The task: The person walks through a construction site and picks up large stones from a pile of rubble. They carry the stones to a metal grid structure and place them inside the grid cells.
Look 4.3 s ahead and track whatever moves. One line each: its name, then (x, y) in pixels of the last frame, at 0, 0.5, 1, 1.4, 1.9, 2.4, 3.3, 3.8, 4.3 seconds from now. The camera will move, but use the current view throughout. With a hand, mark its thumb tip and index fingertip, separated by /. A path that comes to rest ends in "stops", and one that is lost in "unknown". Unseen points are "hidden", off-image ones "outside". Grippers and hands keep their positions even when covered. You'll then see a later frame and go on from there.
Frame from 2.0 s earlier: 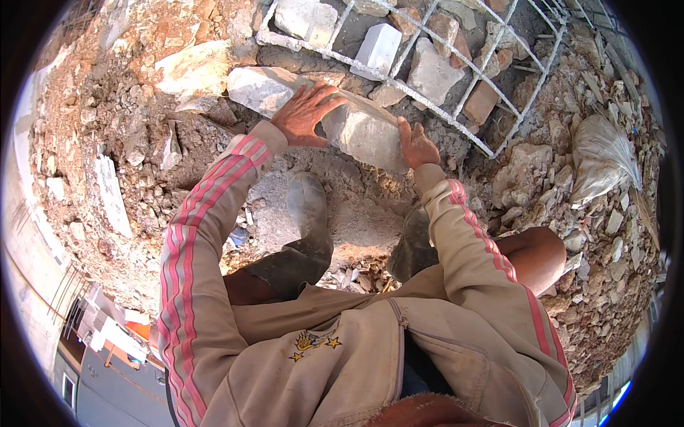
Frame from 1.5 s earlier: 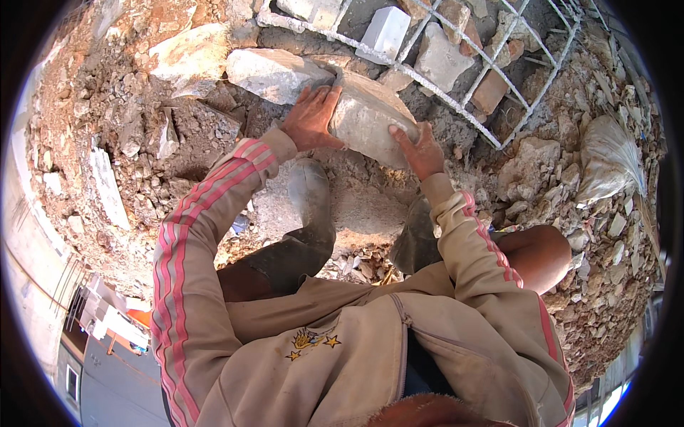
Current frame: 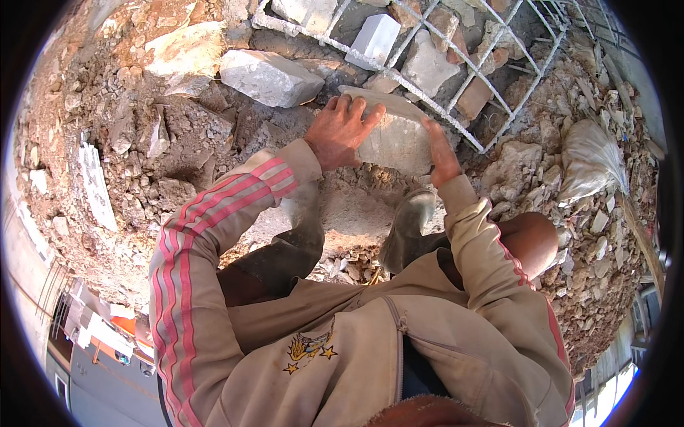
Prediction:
long gray-beige stone block: (389, 131) (355, 122) (354, 141) (353, 149) (342, 134) (346, 116) (364, 113) stops
white stone block: (270, 78) (270, 78) (270, 78) (270, 78) (298, 85) (281, 82) (272, 75) (272, 75) (282, 72)
left hand: (355, 161)/(380, 107) (332, 117)/(352, 77) (336, 141)/(373, 101) (354, 122)/(381, 92) (316, 78)/(321, 48) (291, 91)/(296, 63) (258, 93)/(276, 60) (266, 83)/(289, 62) (255, 91)/(268, 46)
right hand: (426, 120)/(414, 119) (394, 117)/(415, 103) (372, 161)/(378, 111) (379, 159)/(385, 113) (384, 155)/(385, 103) (360, 133)/(369, 95) (402, 153)/(415, 115) (396, 144)/(413, 108) (373, 133)/(388, 93)

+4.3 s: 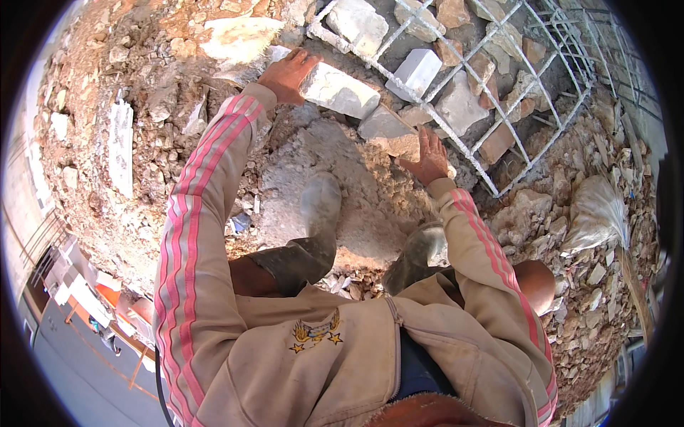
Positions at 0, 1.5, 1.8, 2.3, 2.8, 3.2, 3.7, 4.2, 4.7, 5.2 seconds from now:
long gray-beige stone block: (398, 137) (317, 113) (317, 113) (317, 113) (317, 113) (317, 113) (413, 136) (424, 145) (416, 144) (414, 147)
white stone block: (326, 85) (309, 72) (315, 78) (318, 81) (316, 81) (322, 93) (330, 97) stops
left hand: (298, 98)/(320, 57) (276, 65)/(299, 30) (295, 64)/(301, 32) (282, 37)/(275, 13) (288, 50)/(284, 28) (310, 81)/(314, 55) (339, 137)/(368, 101) (337, 135)/(365, 99) (342, 136)/(375, 107) (341, 143)/(376, 111)
right hand: (401, 160)/(421, 125) (324, 105)/(347, 64) (325, 116)/(346, 70) (327, 106)/(338, 67) (326, 111)/(333, 71) (326, 122)/(337, 84) (383, 158)/(402, 124) (394, 157)/(402, 127) (397, 160)/(412, 129) (402, 162)/(417, 134)

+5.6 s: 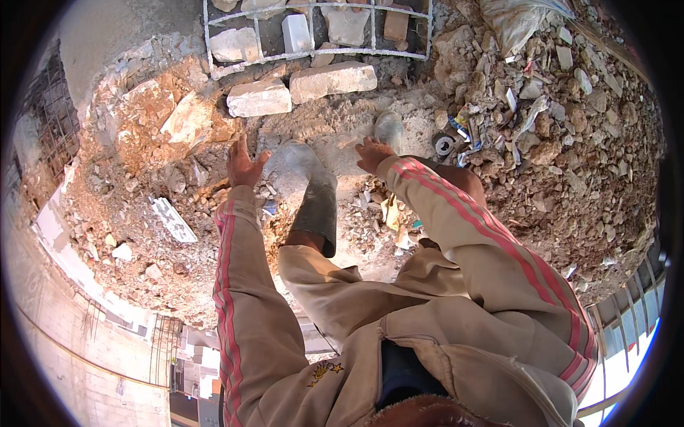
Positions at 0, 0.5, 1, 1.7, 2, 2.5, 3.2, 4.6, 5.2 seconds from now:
left hand: (267, 156)/(244, 134) (307, 264)/(285, 238) (237, 174)/(220, 128) (360, 243)/(349, 184) (334, 259)/(315, 205) (424, 256)/(423, 216) (407, 334)/(409, 320) (386, 339)/(389, 332) (367, 354)/(369, 349)
right hand: (361, 164)/(360, 148) (476, 177)/(481, 158) (412, 288)/(420, 277) (359, 319)/(360, 311) (333, 321)/(330, 316) (318, 338)/(316, 334) (323, 349)/(322, 345) (300, 354)/(290, 348) (301, 342)/(294, 335)

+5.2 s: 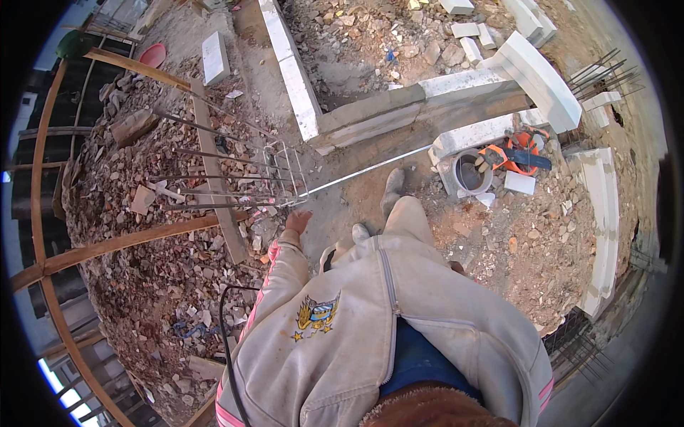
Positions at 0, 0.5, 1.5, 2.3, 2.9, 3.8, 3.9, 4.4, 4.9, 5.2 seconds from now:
left hand: (312, 215)/(309, 215) (295, 141)/(290, 143) (296, 41)/(295, 46) (255, 48)/(250, 52) (194, 47)/(189, 57) (203, 73)/(205, 76) (203, 67)/(205, 70) (208, 52)/(209, 59) (184, 50)/(186, 55) (185, 49)/(187, 54)
right hand: (440, 266)/(446, 262) (461, 160)/(463, 160) (449, 125)/(452, 130) (436, 53)/(439, 55) outside outside outside outside outside outside

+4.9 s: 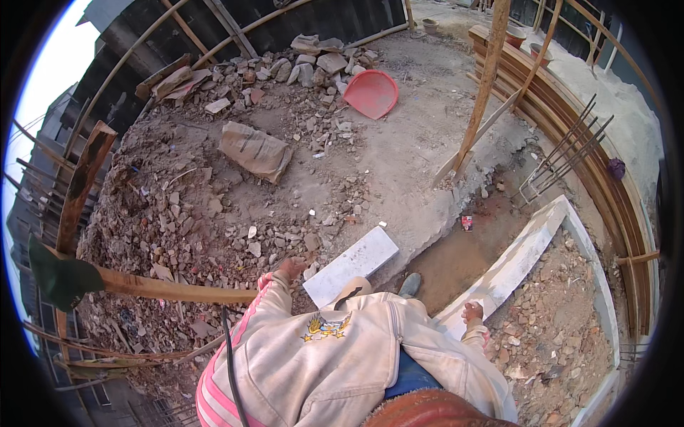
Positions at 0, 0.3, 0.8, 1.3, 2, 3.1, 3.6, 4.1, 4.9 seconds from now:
broad flat stone with yellowish patch: (306, 75) (306, 75) (306, 75) (306, 75) (306, 75) (311, 78) (312, 75) (298, 75) (300, 91)
left hand: (306, 266)/(302, 267) (312, 263)/(306, 266) (339, 180)/(334, 185) (308, 115)/(305, 122) (318, 102)/(316, 107) (320, 85)/(318, 90) (311, 82)/(324, 90) (292, 84)/(301, 89) (291, 95)/(295, 102)
right hand: (464, 304)/(466, 304) (456, 225)/(457, 224) (437, 180)/(439, 182) (419, 123)/(421, 123) (326, 67)/(336, 69) (313, 77)/(323, 76) (318, 66)/(326, 71) (307, 66)/(311, 72) (312, 72)/(308, 62)

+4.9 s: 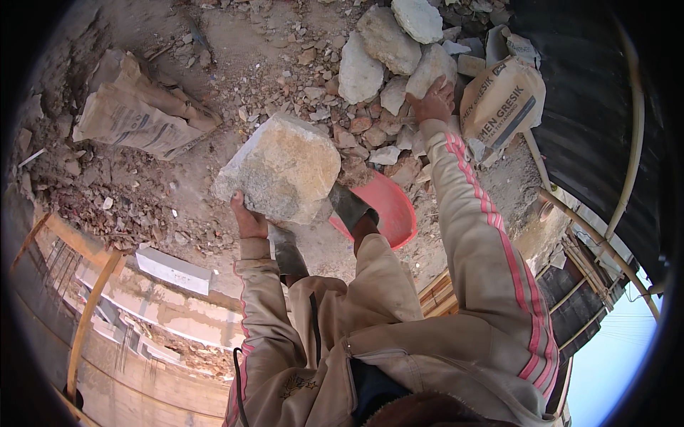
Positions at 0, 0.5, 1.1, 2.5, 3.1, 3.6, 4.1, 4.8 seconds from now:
broad flat stone with yellowish patch: (280, 171) (253, 244) (238, 292) (239, 385) (217, 379) (184, 372) (155, 362) (133, 361)
squarish pale gray stone: (431, 72) (453, 82) (408, 180) (159, 305) (164, 312) (163, 318) (126, 299) (86, 315)
left hand: (235, 193)/(242, 177) (227, 268)/(228, 257) (227, 305)/(217, 297) (250, 393)/(249, 383) (227, 389)/(227, 379) (195, 382)/(194, 374) (163, 373)/(165, 365) (140, 371)/(142, 364)
right hand: (409, 96)/(445, 76) (442, 84)/(468, 69) (430, 191)/(440, 154) (163, 309)/(156, 295) (157, 314)/(154, 301) (171, 322)/(170, 317) (127, 305)/(125, 296) (81, 318)/(79, 309)

